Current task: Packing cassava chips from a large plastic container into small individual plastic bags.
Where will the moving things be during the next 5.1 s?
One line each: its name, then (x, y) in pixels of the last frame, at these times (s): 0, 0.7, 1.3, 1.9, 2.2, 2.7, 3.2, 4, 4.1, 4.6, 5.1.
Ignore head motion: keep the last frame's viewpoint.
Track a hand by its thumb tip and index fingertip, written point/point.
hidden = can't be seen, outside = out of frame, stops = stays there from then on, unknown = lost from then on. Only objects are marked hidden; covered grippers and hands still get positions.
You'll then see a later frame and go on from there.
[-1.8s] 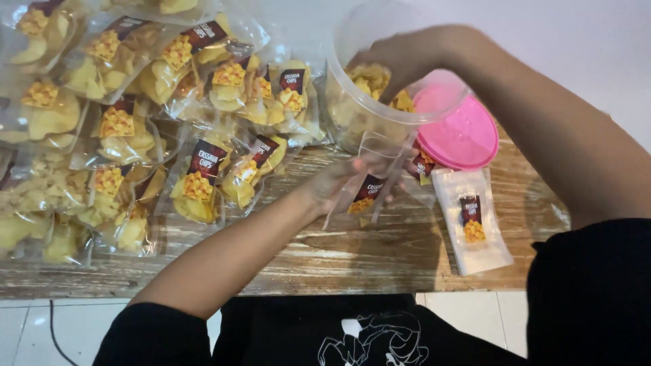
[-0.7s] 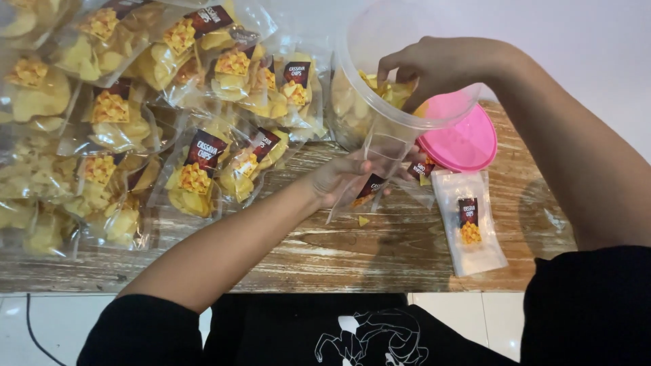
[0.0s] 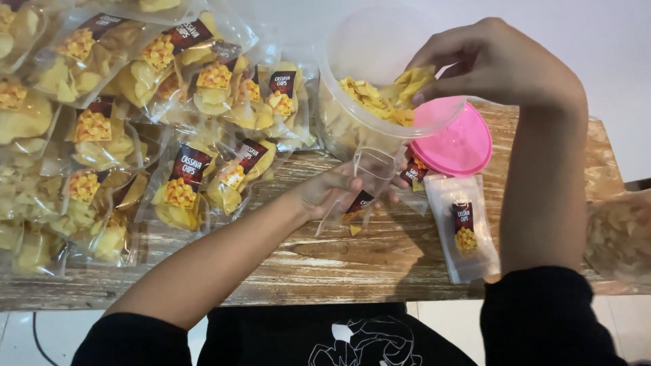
handful of yellow cassava chips: (413, 84) (433, 109) (396, 159) (379, 161) hidden hidden hidden hidden hidden hidden hidden
handful of yellow cassava chips: hidden hidden hidden hidden hidden hidden hidden (362, 93) (368, 95) (407, 93) (423, 129)
left hand: (363, 184)/(396, 172) (374, 196)/(403, 169) (374, 196)/(403, 169) (369, 195)/(404, 173) (370, 195)/(403, 171) (368, 192)/(400, 166) (364, 180)/(395, 159) (363, 178)/(388, 161) (363, 178)/(386, 160) (360, 183)/(389, 165) (361, 181)/(403, 173)
right hand: (418, 104)/(410, 87) (443, 121)/(424, 104) (409, 161)/(407, 156) (408, 166)/(391, 155) (403, 155)/(389, 142) (403, 152)/(395, 145) (353, 141)/(310, 106) (384, 114)/(353, 106) (374, 115)/(358, 107) (398, 104)/(391, 92) (429, 132)/(415, 123)

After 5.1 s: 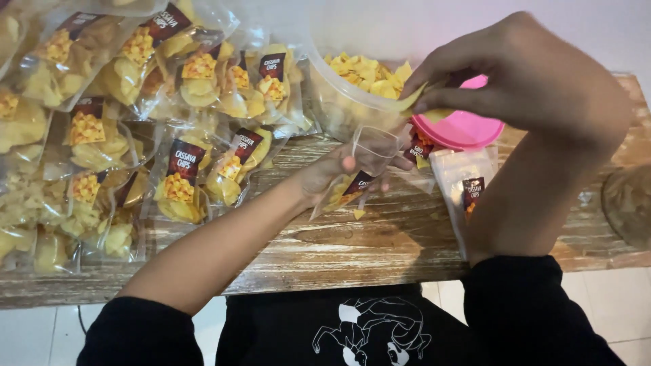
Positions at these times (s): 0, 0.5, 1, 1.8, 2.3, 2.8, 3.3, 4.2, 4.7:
clear labeled cassava chips bag: (358, 175) (358, 179) (358, 175) (356, 174) (345, 170) (351, 177) (350, 168) stops
handful of yellow cassava chips: (419, 102) (384, 139) hidden hidden hidden hidden hidden hidden hidden
small yellow cassava chip: hidden hidden (332, 279) (307, 290) hidden hidden hidden hidden hidden
handful of yellow cassava chips: hidden hidden hidden hidden hidden hidden hidden (361, 52) (388, 100)
left hand: (356, 163)/(404, 150) (360, 169)/(405, 144) (357, 163)/(402, 157) (349, 157)/(400, 144) (351, 152)/(381, 146) (351, 163)/(401, 158) (353, 154)/(388, 147) (349, 158)/(397, 139) (348, 159)/(400, 145)
right hand: (425, 104)/(410, 95) (404, 132)/(379, 135) (394, 130)/(385, 118) (324, 283)/(322, 284) (361, 205)/(368, 208) (363, 67)/(374, 72) (343, 115)/(318, 105) (367, 63)/(351, 55) (392, 113)/(384, 90)

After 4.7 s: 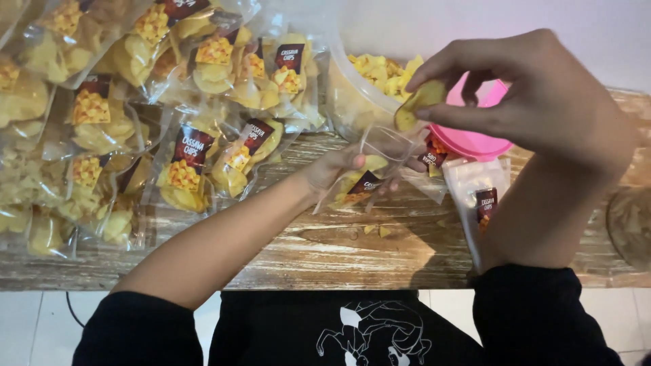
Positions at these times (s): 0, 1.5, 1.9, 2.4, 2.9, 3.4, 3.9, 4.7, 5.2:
clear labeled cassava chips bag: (484, 207) (484, 207) (484, 207) (484, 207) (484, 207) (484, 207) (548, 198) (519, 209) (519, 209)
handful of yellow cassava chips: hidden hidden hidden (418, 68) (426, 115) (404, 131) hidden hidden hidden
left hand: (369, 161)/(421, 150) (366, 153)/(419, 144) (370, 156)/(418, 145) (373, 159)/(424, 151) (378, 164)/(425, 157) (375, 163)/(418, 143) (366, 155)/(417, 143) (371, 153)/(402, 151) (363, 160)/(418, 150)
right hand: (421, 118)/(415, 93) (428, 112)/(418, 122) (444, 104)/(419, 115) (428, 76)/(433, 68) (435, 130)/(443, 120) (425, 136)/(403, 111) (403, 93)/(364, 68) (410, 90)/(377, 101) unknown

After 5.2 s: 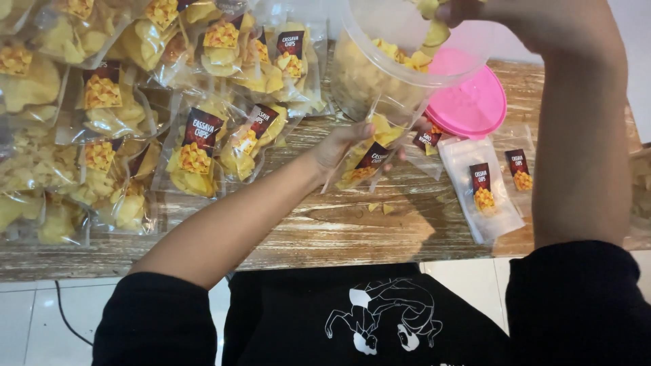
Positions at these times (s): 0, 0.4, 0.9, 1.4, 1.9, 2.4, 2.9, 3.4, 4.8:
clear labeled cassava chips bag: (373, 148) (374, 153) (377, 151) (379, 149) (381, 151) (382, 155) (384, 160) (383, 173) (386, 139)
handful of yellow cassava chips: hidden (458, 47) (443, 78) (426, 87) (432, 106) (442, 121) hidden hidden hidden
left hand: (377, 131)/(423, 124) (376, 136)/(416, 140) (375, 139)/(417, 134) (374, 137)/(418, 137) (382, 149)/(417, 147) (378, 146)/(431, 140) (378, 154)/(425, 164) (385, 167)/(422, 168) (384, 116)/(386, 113)

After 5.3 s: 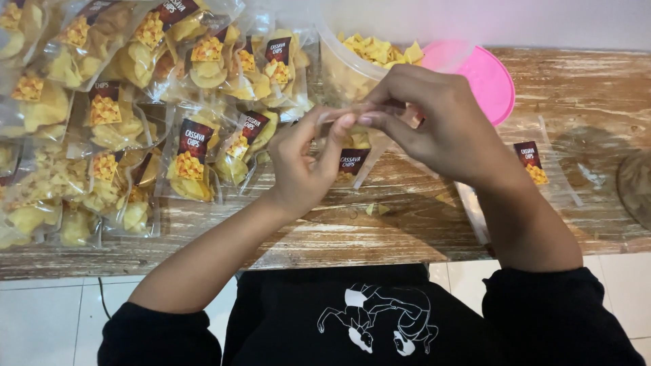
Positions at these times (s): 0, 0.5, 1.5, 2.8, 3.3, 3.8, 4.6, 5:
clear labeled cassava chips bag: (352, 150) (340, 145) (68, 147) outside hidden hidden hidden hidden
clear labeled cassava chips bag: (485, 187) (485, 187) (485, 187) (485, 187) (485, 187) (485, 187) (496, 184) (503, 189)
left hand: (348, 124)/(355, 115) (332, 112)/(338, 104) (12, 130)/(5, 117) outside (94, 2)/outside (306, 126)/(283, 83) (481, 219)/(486, 176) (481, 226)/(488, 188)
right hand: (360, 122)/(368, 114) (364, 112)/(363, 115) (109, 66)/(153, 90) unknown

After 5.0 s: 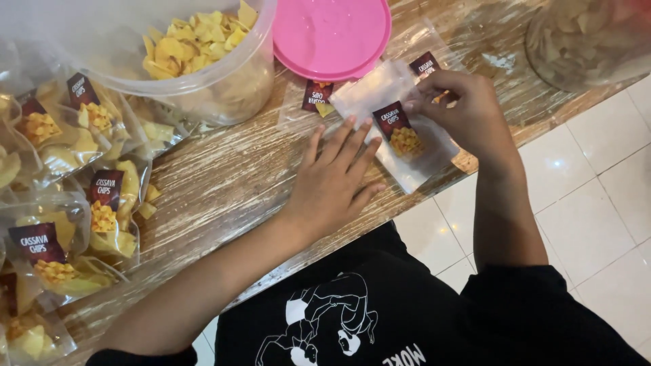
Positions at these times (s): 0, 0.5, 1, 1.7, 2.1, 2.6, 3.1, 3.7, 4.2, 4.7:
clear labeled cassava chips bag: (399, 128) (392, 127) (207, 210) (207, 196) (247, 189) (209, 182) (212, 190) (202, 172) (213, 187) (251, 159)
clear labeled cassava chips bag: hidden hidden (72, 316) (116, 254) (194, 174) (267, 224) stops
left hand: (385, 183)/(379, 137) (355, 173)/(361, 159) (171, 246)/(217, 205) (198, 220)/(230, 208) (224, 220)/(249, 222) (193, 202)/(216, 219) (204, 207)/(227, 200) (220, 198)/(233, 204) (222, 216)/(229, 217) (252, 182)/(149, 140)
right hand: (405, 104)/(412, 100) (419, 106)/(434, 99) (258, 263)/(218, 218) (241, 226)/(220, 187) (312, 112)/(295, 85) (388, 81)/(375, 45) (237, 212)/(187, 188) (221, 188)/(207, 185) (226, 188)/(200, 184) (268, 155)/(254, 132)

